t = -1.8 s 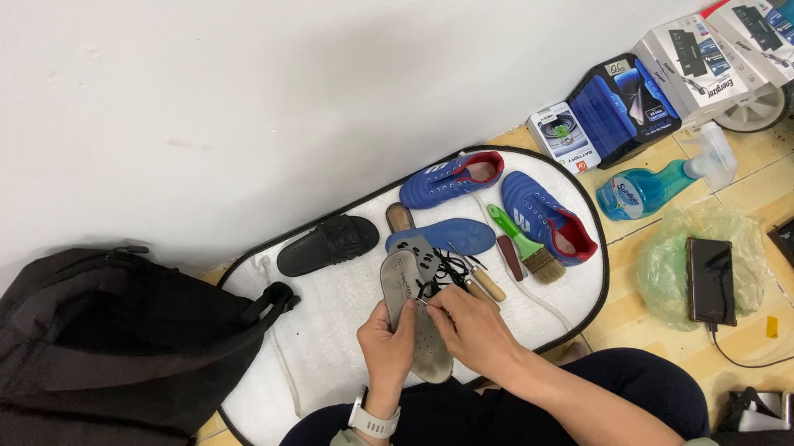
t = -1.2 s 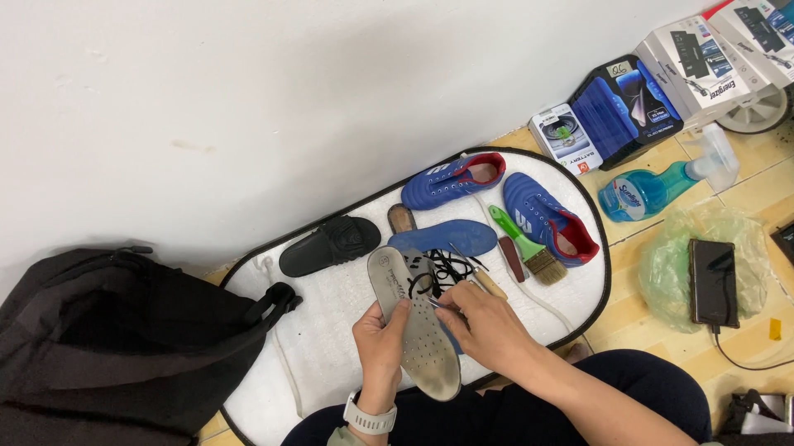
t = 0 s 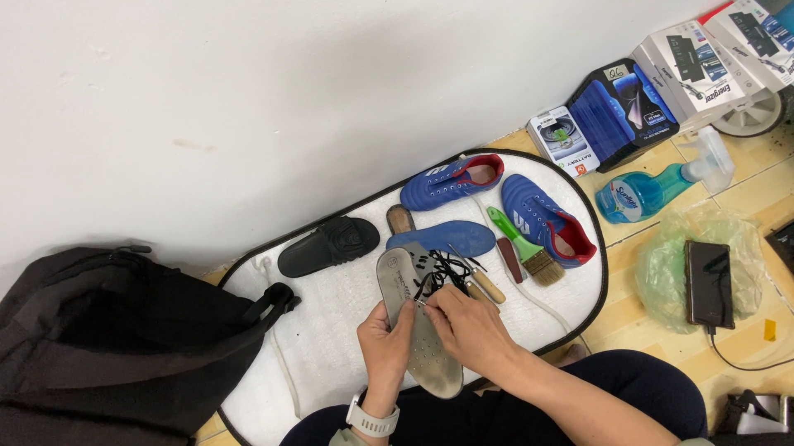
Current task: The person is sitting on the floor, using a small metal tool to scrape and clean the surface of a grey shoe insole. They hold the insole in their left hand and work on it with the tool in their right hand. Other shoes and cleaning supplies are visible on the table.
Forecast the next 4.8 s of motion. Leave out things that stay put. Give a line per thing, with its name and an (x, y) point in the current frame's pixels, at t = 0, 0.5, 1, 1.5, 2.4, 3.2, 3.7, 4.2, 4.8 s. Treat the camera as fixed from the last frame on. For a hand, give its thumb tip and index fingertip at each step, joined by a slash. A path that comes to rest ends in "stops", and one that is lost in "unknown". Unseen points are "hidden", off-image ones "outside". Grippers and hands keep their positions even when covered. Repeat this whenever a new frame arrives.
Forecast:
thin metal tool with orange end: (447, 307) (445, 309) (446, 308) (447, 309) (448, 307) (469, 309) (473, 303) (472, 305) (466, 316)
right hand: (432, 311)/(434, 311) (432, 313)/(435, 313) (436, 314)/(441, 306) (432, 311)/(437, 307) (432, 313)/(436, 313) (435, 313)/(440, 308) (432, 305)/(435, 295) (431, 301)/(437, 301) (431, 307)/(432, 314)

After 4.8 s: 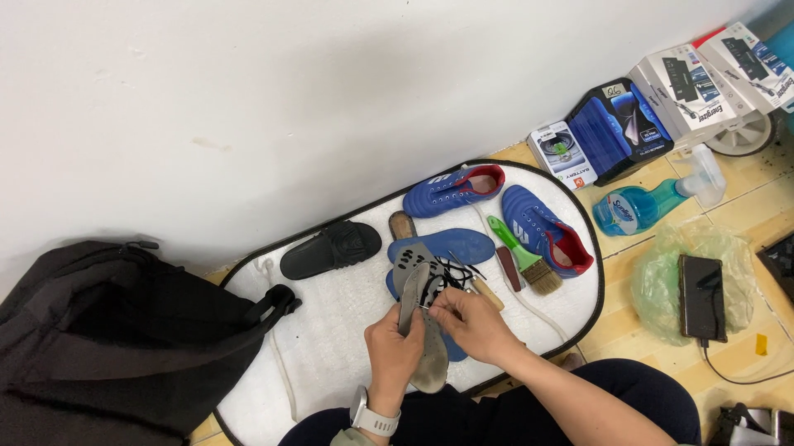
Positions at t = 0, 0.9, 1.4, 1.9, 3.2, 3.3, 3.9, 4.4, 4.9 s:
thin metal tool with orange end: (469, 323) (460, 328) (458, 327) (463, 333) (474, 315) (475, 314) (485, 312) (483, 311) (479, 315)
right hand: (435, 314)/(436, 321) (432, 319)/(430, 328) (433, 315)/(432, 326) (434, 314)/(436, 321) (434, 313)/(439, 307) (436, 312)/(439, 306) (446, 314)/(447, 306) (442, 312)/(445, 308) (442, 312)/(445, 312)

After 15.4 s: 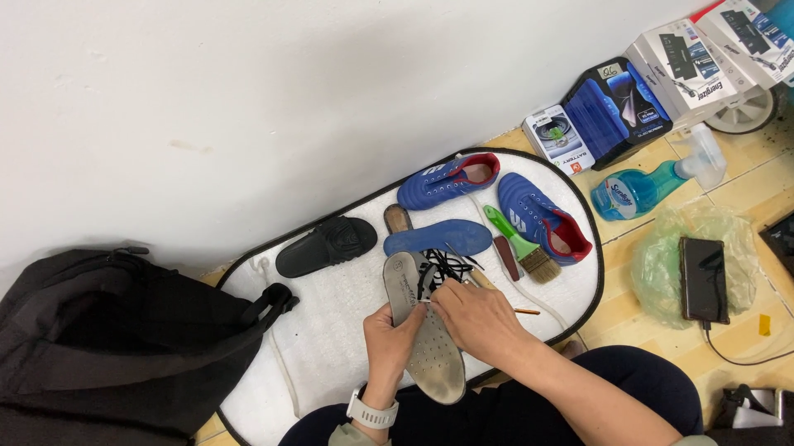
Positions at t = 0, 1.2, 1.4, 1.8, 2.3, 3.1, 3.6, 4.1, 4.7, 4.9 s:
grey shoe insole: (423, 328) (411, 318) stops
thin metal tool with orange end: (480, 306) (540, 277) stops
left hand: (421, 309)/(421, 314) (411, 307)/(412, 301) stops
right hand: (436, 303)/(442, 301) (497, 269)/(501, 264) (492, 270)/(501, 265) (491, 270)/(500, 266) (489, 271)/(500, 266) stops

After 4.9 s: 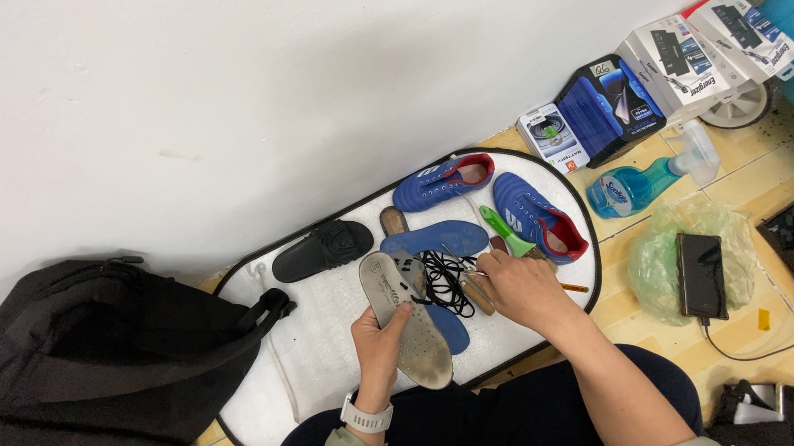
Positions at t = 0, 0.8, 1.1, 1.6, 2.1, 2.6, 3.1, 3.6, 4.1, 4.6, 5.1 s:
grey shoe insole: (406, 320) (405, 319) (408, 321) (409, 341) (417, 358) (423, 369) (432, 368) (458, 384) (465, 387) (456, 376) (446, 354)
thin metal tool with orange end: (528, 281) (526, 282) (524, 289) (489, 393) (492, 411) (510, 335) (480, 317) (492, 317) (498, 327) (493, 316) (491, 309)
left hand: (406, 309)/(408, 305) (406, 309)/(407, 303) (407, 309)/(409, 305) (408, 330)/(409, 324) (415, 346)/(415, 338) (423, 349)/(424, 352) (433, 355)/(432, 347) (460, 370)/(459, 358) (465, 373)/(465, 363) (458, 361)/(458, 351) (448, 342)/(449, 336)
right hand: (479, 275)/(490, 270) (477, 279)/(489, 274) (494, 289)/(481, 276) (468, 368)/(452, 342) (476, 402)/(464, 387) (562, 320)/(544, 320) (536, 308)/(521, 304) (539, 307)/(523, 308) (547, 311)/(529, 310) (539, 300)/(522, 302) (537, 293)/(524, 296)

